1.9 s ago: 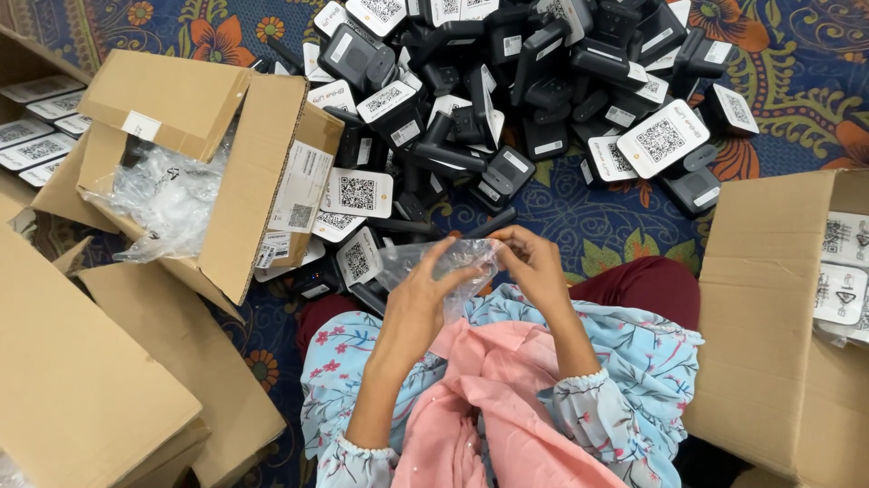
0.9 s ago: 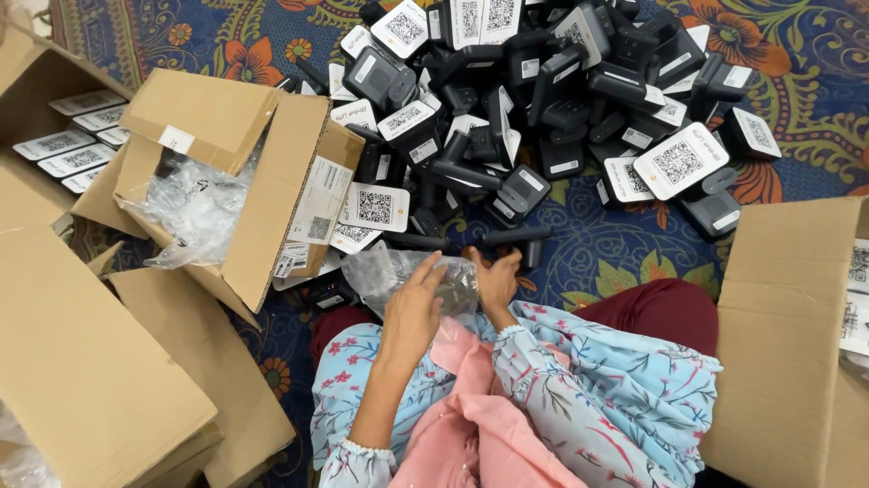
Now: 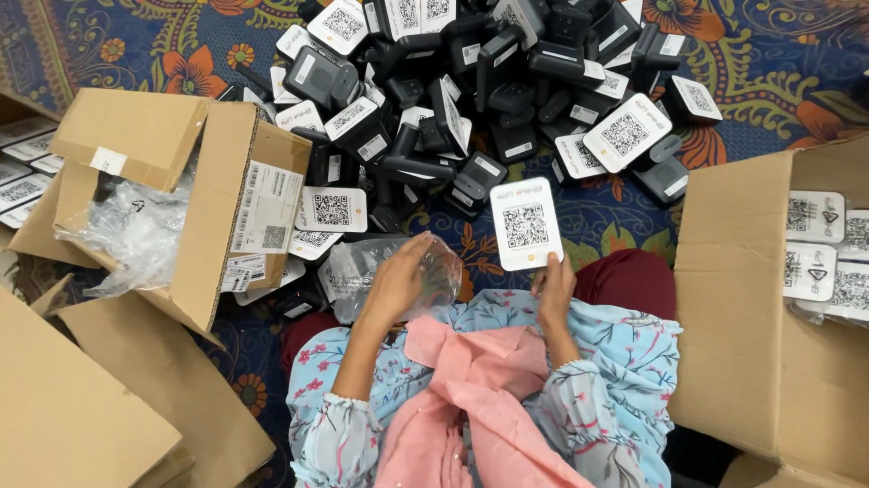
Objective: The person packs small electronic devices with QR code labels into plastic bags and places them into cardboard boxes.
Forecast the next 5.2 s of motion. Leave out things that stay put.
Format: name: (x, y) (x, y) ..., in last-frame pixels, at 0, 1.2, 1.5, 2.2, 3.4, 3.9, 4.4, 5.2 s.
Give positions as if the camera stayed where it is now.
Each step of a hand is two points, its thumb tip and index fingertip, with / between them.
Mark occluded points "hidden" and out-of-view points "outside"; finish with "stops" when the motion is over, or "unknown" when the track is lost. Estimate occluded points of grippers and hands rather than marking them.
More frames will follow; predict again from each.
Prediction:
black device with white QR face: (525, 224) (457, 267) (462, 272) (433, 287) (444, 288) (451, 289) (495, 216) (831, 373)
clear plastic bag: (387, 278) (461, 256) (481, 262) (439, 263) (446, 275) (451, 284) (493, 219) (814, 371)
left hand: (417, 267)/(429, 238) (484, 289)/(504, 244) (493, 291)/(507, 244) (404, 253)/(426, 237) (436, 250)/(430, 243) (450, 283)/(451, 265) (453, 218)/(459, 213) (768, 346)/(768, 343)
right hand: (560, 252)/(545, 253) (497, 269)/(496, 267) (485, 259)/(501, 263) (475, 250)/(453, 236) (443, 252)/(437, 223) (454, 257)/(449, 253) (522, 228)/(526, 221) (822, 385)/(858, 374)

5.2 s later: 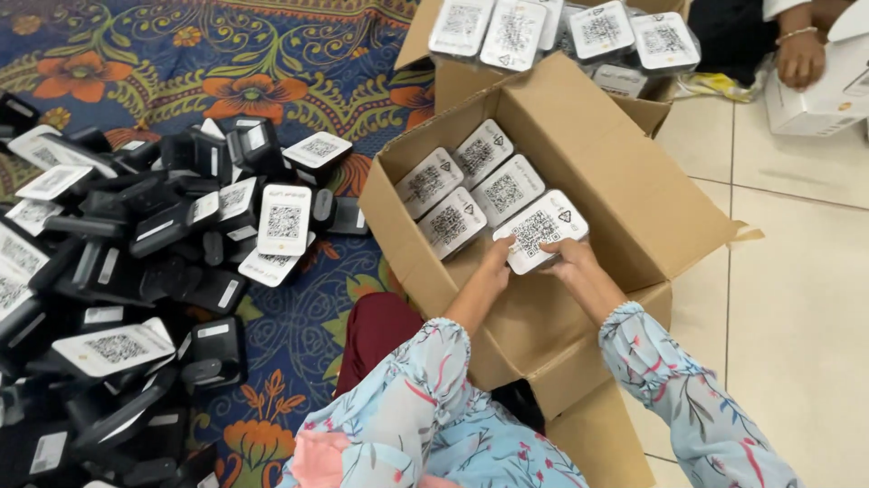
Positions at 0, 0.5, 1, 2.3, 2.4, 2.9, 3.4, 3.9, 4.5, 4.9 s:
black device with white QR face: (540, 230) (542, 239) (513, 241) stops
clear plastic bag: (540, 233) (542, 241) (514, 243) stops
clear plastic bag: hidden hidden hidden outside outside outside (205, 440) (199, 453) (213, 445) (164, 463)
left hand: (516, 237)/(519, 233) (525, 248)/(528, 245) (375, 241)/(377, 224) outside outside outside (235, 457)/(228, 432) (81, 487)/(75, 464) (103, 476)/(115, 467) outside
right hand: (540, 244)/(555, 217) (537, 254)/(574, 240) (393, 240)/(398, 228) outside outside (162, 419)/(164, 410) (229, 413)/(215, 398) (188, 385)/(142, 461) (199, 431)/(186, 416) (219, 380)/(209, 377)

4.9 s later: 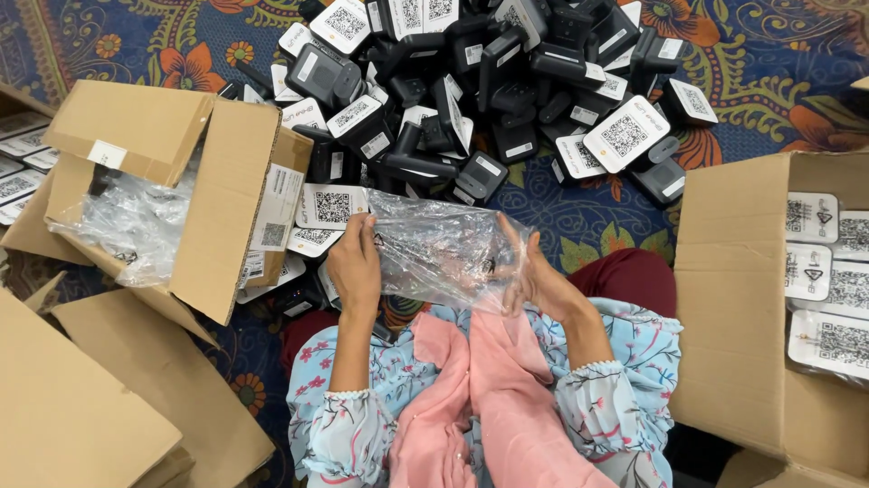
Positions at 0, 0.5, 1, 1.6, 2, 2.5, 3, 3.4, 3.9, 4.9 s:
black device with white QR face: (578, 157) (578, 157) (578, 157) (525, 207) (522, 242) (523, 259) (480, 267) (482, 271) (471, 260) (434, 288)
clear plastic bag: (445, 252) (448, 236) (451, 247) (428, 226) (418, 231) (447, 271) (402, 254) (415, 262) (435, 242) (430, 263)
left hand: (369, 220)/(369, 218) (517, 277)/(511, 252) (484, 259)/(498, 227) (465, 255)/(472, 222) (434, 263)/(447, 225) (447, 265)/(477, 220) (426, 266)/(441, 212) (461, 288)/(475, 244) (493, 296)/(509, 251) (399, 270)/(399, 232)
right hand: (543, 234)/(502, 219) (528, 235)/(512, 223) (555, 207)/(541, 217) (535, 211)/(534, 214) (538, 262)/(532, 249) (564, 253)/(538, 246) (514, 276)/(510, 258) (513, 273)/(509, 260) (511, 278)/(507, 260) (430, 251)/(442, 254)

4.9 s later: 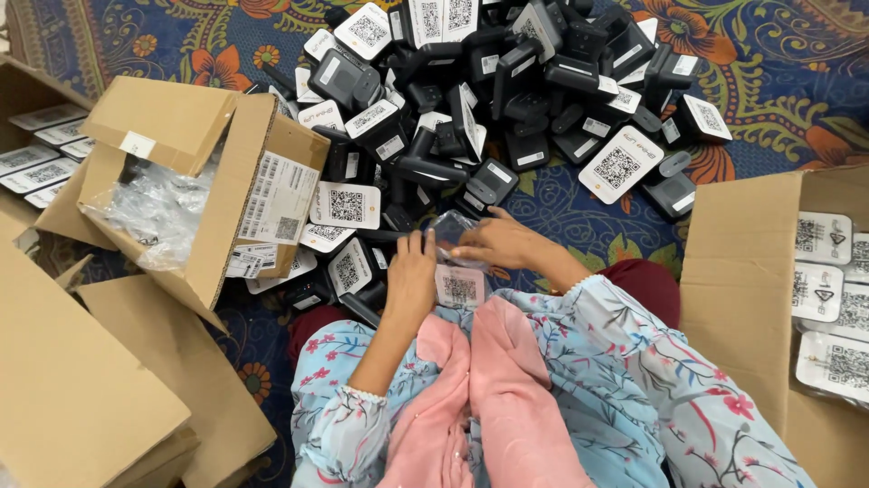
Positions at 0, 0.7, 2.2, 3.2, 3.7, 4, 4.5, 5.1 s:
black device with white QR face: (459, 286) (467, 280) (479, 284) (542, 213) (841, 330) (806, 375) (760, 362) (831, 366)
clear plastic bag: (456, 262) (469, 256) (480, 272) (543, 216) (841, 334) (805, 377) (760, 365) (832, 371)
left hand: (425, 267)/(427, 229) (398, 205)/(397, 176) (485, 268)/(481, 247) (494, 217)/(503, 211) (761, 311)/(762, 270) (766, 349)/(773, 332) (740, 337)/(738, 337) (755, 290)/(770, 277)
right hand: (457, 249)/(468, 254) (544, 198)/(544, 192) (482, 247)/(485, 239) (571, 221)/(574, 207) outside (831, 398)/(860, 380) (782, 378)/(805, 378) (787, 316)/(827, 304)

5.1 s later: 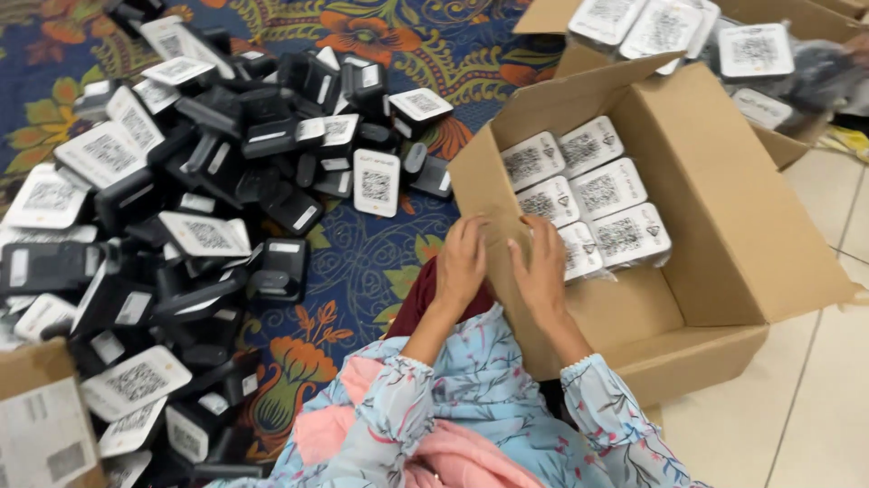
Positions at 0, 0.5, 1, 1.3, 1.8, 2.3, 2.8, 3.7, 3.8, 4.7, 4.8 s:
clear plastic bag: hidden hidden hidden outside outside (245, 360) (268, 354) (280, 359) (277, 353) (265, 370) (273, 361)
left hand: (482, 237)/(484, 221) (101, 396)/(77, 388) outside outside outside (155, 371)/(167, 366) (170, 373)/(182, 373) (179, 373)/(194, 371) (173, 376)/(193, 372) (238, 367)/(207, 363) (262, 368)/(231, 350)
right hand: (514, 242)/(530, 217) (158, 373)/(150, 347) outside outside (127, 468)/(95, 397) (296, 351)/(281, 335) (321, 291)/(318, 306) (325, 290)/(319, 301) (333, 286)/(328, 291) (280, 332)/(278, 326) (291, 321)/(289, 314)

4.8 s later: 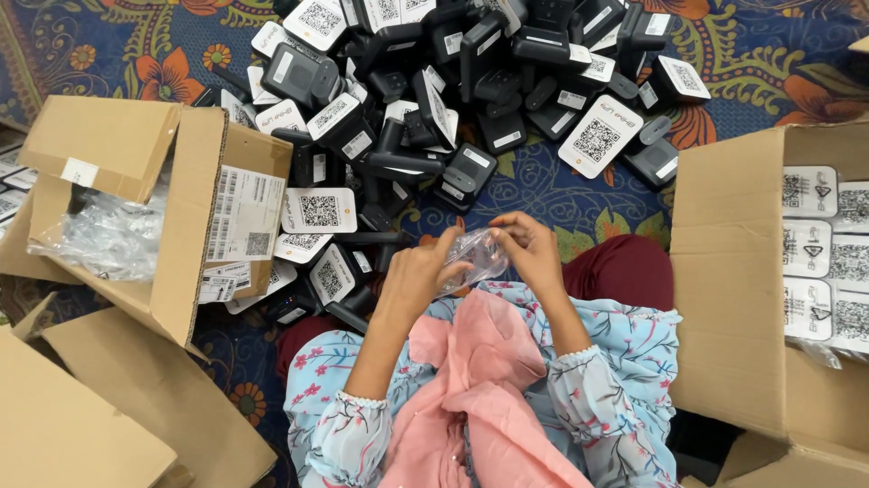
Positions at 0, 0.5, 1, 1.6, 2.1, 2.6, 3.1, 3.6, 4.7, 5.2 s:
clear plastic bag: (471, 259) (515, 217) (543, 232) (478, 255) (430, 275) (376, 247) (417, 226) (438, 267) (443, 251) (438, 242)
black device with white QR face: (654, 159) (654, 159) (625, 165) (520, 207) (490, 239) (467, 271) (454, 243) (435, 259) (436, 271) (436, 268)
left hand: (472, 261)/(452, 231) (537, 197)/(532, 191) (556, 201)/(549, 199) (467, 213)/(460, 210) (425, 226)/(424, 220) (427, 216)/(429, 213) (453, 254)/(453, 241) (482, 297)/(490, 271) (419, 229)/(437, 225) (376, 214)/(372, 174)
right hand: (495, 232)/(493, 226) (590, 181)/(615, 165) (605, 214)/(641, 160) (528, 216)/(527, 209) (532, 243)/(495, 242) (496, 262)/(493, 251) (482, 250)/(478, 262) (456, 257)/(456, 255) (486, 232)/(464, 219) (500, 215)/(525, 168)

